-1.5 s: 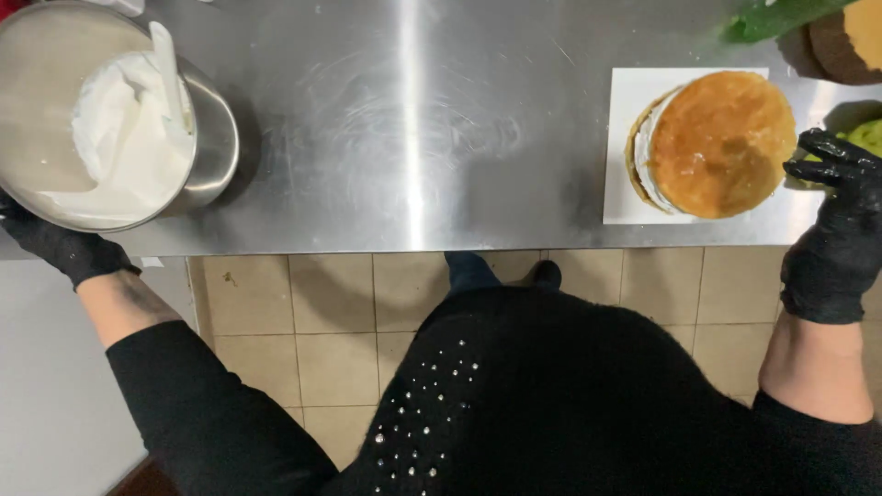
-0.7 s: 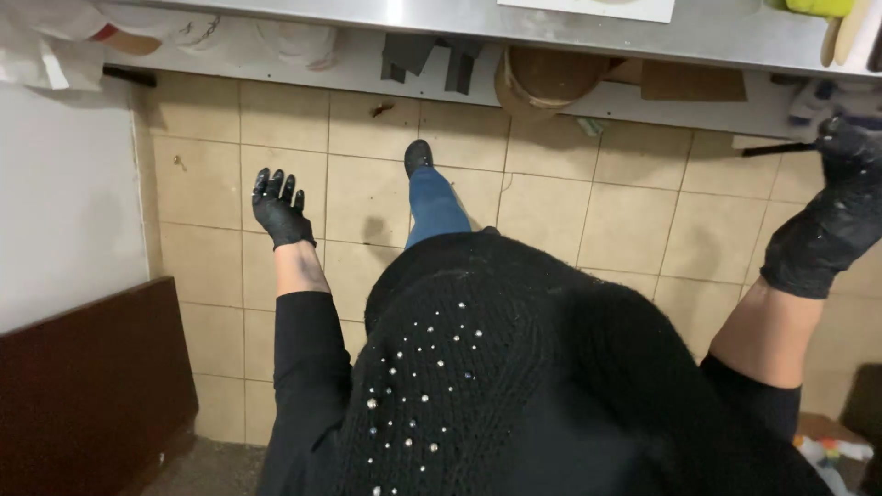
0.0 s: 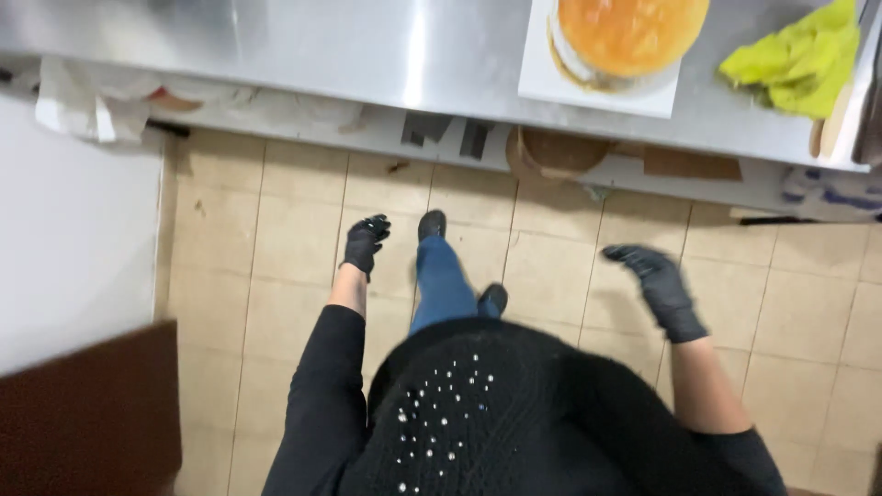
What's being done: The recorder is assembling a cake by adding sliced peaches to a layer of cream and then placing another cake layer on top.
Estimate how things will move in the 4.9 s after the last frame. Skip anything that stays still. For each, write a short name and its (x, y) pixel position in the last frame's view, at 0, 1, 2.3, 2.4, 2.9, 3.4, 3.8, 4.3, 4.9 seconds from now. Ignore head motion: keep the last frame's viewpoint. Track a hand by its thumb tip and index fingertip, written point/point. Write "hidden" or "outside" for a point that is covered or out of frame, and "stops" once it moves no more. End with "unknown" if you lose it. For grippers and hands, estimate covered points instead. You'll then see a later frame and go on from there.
cross-shaped metal cake turntable: (444, 132) hidden (341, 173) (305, 169) outside outside outside stops
layered cake on white square board: (617, 34) (617, 34) (617, 34) (617, 34) (617, 34) (617, 34) (617, 34) (617, 34) outside
left hand: (377, 219)/(385, 215) (442, 193)/(440, 193) (322, 220)/(317, 220) (282, 222)/(273, 221) outside outside outside (469, 32)/(467, 21) (469, 52)/(469, 34)
right hand: (627, 260)/(609, 256) (501, 205)/(502, 197) (441, 185)/(445, 174) (414, 189)/(419, 174) (306, 8)/(328, 3) outside outside (628, 62)/(626, 54) (634, 54)/(625, 73)

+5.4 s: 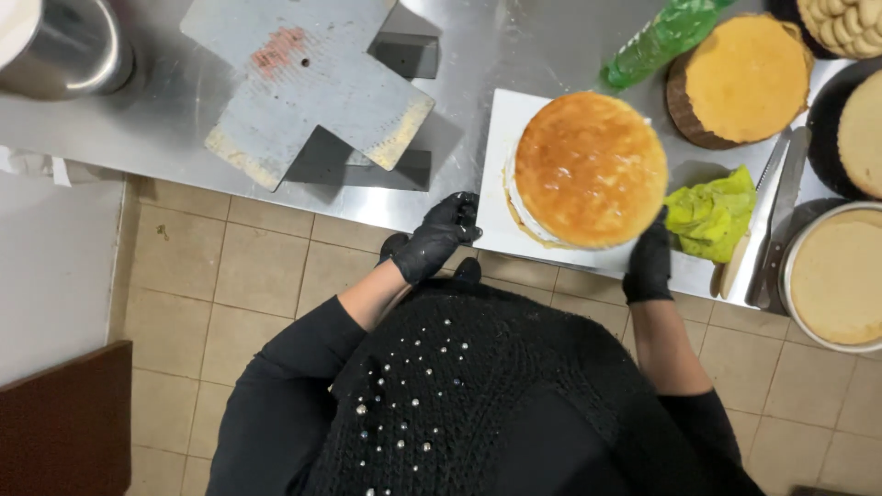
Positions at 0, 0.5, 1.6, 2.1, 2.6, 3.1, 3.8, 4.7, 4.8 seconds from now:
layered cake on white square board: (584, 172) (400, 68) (293, 7) stops
yellow-green cloth: (711, 214) (711, 214) (711, 214) (711, 214) (711, 214) (711, 214) (656, 220) (592, 194) (592, 197)
long metal icing spatula: (780, 214) (780, 214) (780, 214) (780, 214) (741, 201) (732, 218) (660, 241) (563, 252) (565, 256)
left hand: (480, 233)/(481, 204) (288, 181)/(282, 137) (198, 116)/(210, 85) (219, 183)/(220, 183) (329, 220)/(340, 216) (465, 226)/(469, 224) (575, 227)/(595, 227) (583, 261)/(619, 247) (585, 262)/(623, 247)
right hand: (662, 211)/(641, 199) (515, 130)/(501, 114) (454, 112)/(447, 93) (554, 215)/(560, 205) (702, 251)/(713, 239) (702, 253)/(718, 257) (611, 286)/(616, 272) (539, 267)/(521, 277) (539, 267)/(522, 277)

